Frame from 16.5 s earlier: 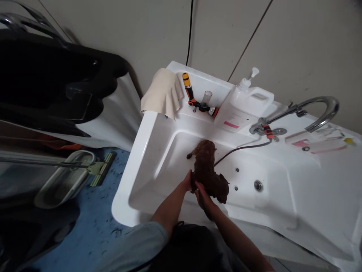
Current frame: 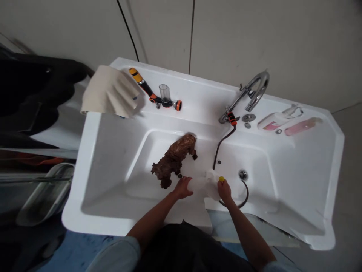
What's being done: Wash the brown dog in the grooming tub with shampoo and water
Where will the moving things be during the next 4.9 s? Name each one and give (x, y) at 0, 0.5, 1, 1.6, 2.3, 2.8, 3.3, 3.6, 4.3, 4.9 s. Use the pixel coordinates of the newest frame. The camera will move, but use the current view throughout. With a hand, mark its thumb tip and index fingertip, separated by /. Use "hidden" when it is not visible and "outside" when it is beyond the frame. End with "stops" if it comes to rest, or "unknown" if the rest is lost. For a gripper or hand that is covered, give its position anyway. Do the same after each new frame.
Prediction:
white translucent squeeze bottle: (191, 186) (190, 178) (190, 183) (193, 186) (191, 183) (190, 183) (189, 182) (189, 183) (183, 195) (229, 214)
yellow bottle cap: (221, 179) (212, 171) (202, 163) (205, 164) (201, 164) (197, 165) (194, 166) (198, 167) (213, 181) (227, 195)
dark rubber hose: (217, 155) (217, 155) (217, 155) (217, 155) (217, 155) (217, 155) (217, 155) (217, 155) (217, 155) (222, 176)
left hand: (191, 193)/(192, 178) (189, 186)/(189, 172) (188, 193)/(189, 178) (191, 195)/(193, 179) (192, 192)/(192, 178) (189, 191)/(191, 178) (187, 189)/(189, 177) (186, 189)/(189, 177) (181, 202)/(186, 190) (223, 228)/(232, 204)

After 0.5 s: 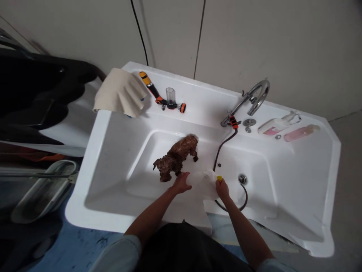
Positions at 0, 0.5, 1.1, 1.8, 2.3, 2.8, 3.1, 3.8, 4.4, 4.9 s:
white translucent squeeze bottle: (191, 180) (190, 185) (193, 188) (192, 185) (191, 185) (189, 184) (190, 185) (184, 196) (229, 216) (206, 189)
yellow bottle cap: (212, 174) (203, 165) (206, 166) (202, 166) (198, 167) (195, 168) (199, 169) (213, 183) (227, 197) (200, 175)
dark rubber hose: (217, 155) (217, 155) (217, 155) (217, 155) (217, 155) (217, 155) (217, 155) (217, 155) (223, 179) (214, 149)
left hand: (189, 188)/(190, 174) (188, 194)/(190, 180) (191, 197)/(193, 181) (192, 194)/(193, 180) (190, 193)/(192, 180) (187, 191)/(190, 179) (187, 190)/(190, 179) (181, 203)/(186, 191) (223, 229)/(232, 207) (203, 203)/(207, 185)

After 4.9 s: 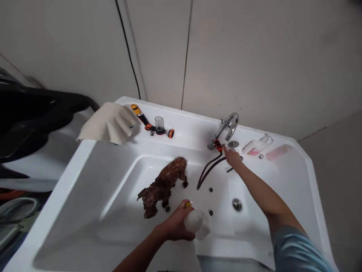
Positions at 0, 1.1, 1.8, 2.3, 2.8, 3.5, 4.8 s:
white translucent squeeze bottle: (195, 221) (206, 269) (181, 207) (182, 212) (178, 223) (169, 244) (171, 235)
yellow bottle cap: (188, 204) (204, 238) hidden hidden hidden hidden hidden
dark rubber hose: (205, 172) hidden outside (222, 269) (220, 239) (253, 210) (252, 204)
left hand: (191, 241)/(196, 217) outside/(209, 253) (183, 220)/(183, 200) (184, 226)/(187, 203) unknown

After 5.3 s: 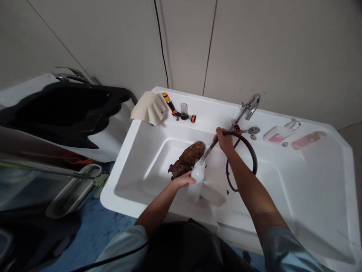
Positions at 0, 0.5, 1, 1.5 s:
white translucent squeeze bottle: (196, 181) (194, 172) (197, 169) (204, 168)
dark rubber hose: (254, 160) (223, 171) (234, 183) (266, 179)
left hand: (196, 184)/(200, 176) (198, 177)/(196, 168) (200, 175)/(198, 166) (207, 174)/(206, 162)
right hand: (208, 132)/(211, 143) (196, 156)/(196, 162) (234, 143)/(231, 147) (217, 157)/(222, 154)

